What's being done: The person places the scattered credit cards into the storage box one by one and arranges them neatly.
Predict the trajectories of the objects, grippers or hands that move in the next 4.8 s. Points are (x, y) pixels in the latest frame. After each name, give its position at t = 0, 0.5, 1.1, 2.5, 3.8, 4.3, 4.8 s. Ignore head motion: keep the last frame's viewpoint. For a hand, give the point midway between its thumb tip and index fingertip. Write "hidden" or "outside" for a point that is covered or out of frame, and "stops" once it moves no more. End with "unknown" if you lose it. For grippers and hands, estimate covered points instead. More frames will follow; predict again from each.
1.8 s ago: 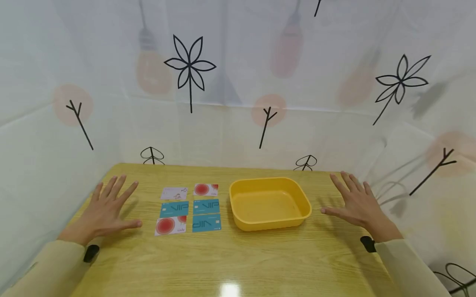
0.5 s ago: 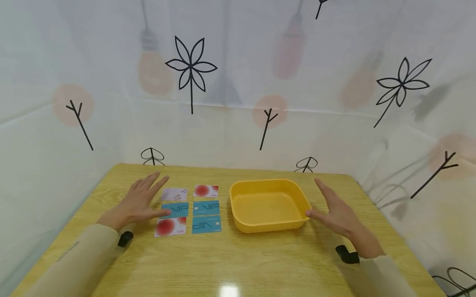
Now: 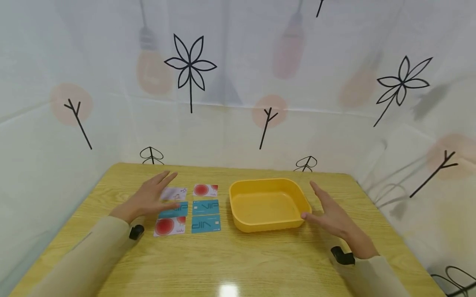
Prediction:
left hand: (184, 189) (194, 186) (202, 185) (208, 191) stops
right hand: (314, 199) (312, 201) (309, 205) (307, 208) unknown

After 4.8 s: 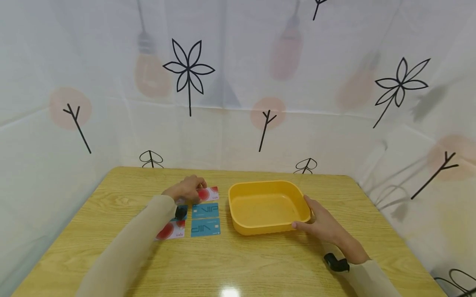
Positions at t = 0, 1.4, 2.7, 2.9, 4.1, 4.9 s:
red and white card: (207, 194) (206, 193) (225, 181) (233, 183) (266, 191) (277, 198)
left hand: (209, 195) (211, 196) (231, 184) (239, 185) (272, 193) (283, 201)

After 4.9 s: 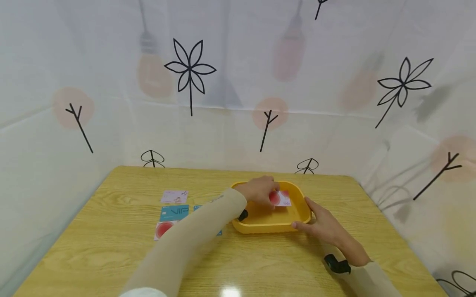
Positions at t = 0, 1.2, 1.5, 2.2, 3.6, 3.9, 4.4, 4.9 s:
left hand: (284, 202) (283, 210) (281, 210) (283, 207) (270, 206) (266, 207) (259, 210) (242, 208)

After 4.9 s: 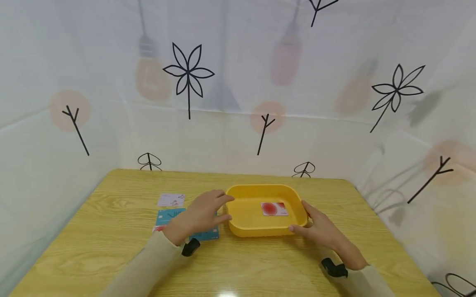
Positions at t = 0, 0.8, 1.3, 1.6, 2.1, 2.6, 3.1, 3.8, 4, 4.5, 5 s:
left hand: (240, 210) (214, 209) (195, 205) (187, 202) (181, 201) stops

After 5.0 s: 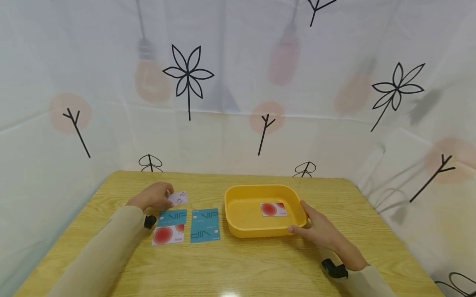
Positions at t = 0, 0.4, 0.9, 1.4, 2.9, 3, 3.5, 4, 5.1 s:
pale lilac patterned card: (176, 199) (177, 198) (178, 197) (178, 197) (183, 196) (185, 196) (195, 195) (205, 193) (226, 198)
left hand: (179, 201) (180, 201) (182, 200) (183, 200) (189, 199) (190, 198) (201, 196) (211, 195) (232, 199)

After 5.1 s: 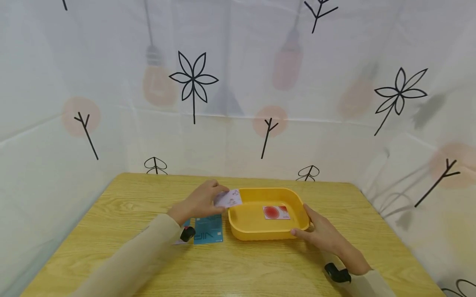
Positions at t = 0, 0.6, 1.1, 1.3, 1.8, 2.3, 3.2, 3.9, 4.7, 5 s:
pale lilac patterned card: (228, 199) (237, 199) (246, 199) (249, 201) (254, 205) (255, 208) stops
left hand: (235, 201) (244, 201) (252, 202) (256, 203) (261, 208) (262, 211) stops

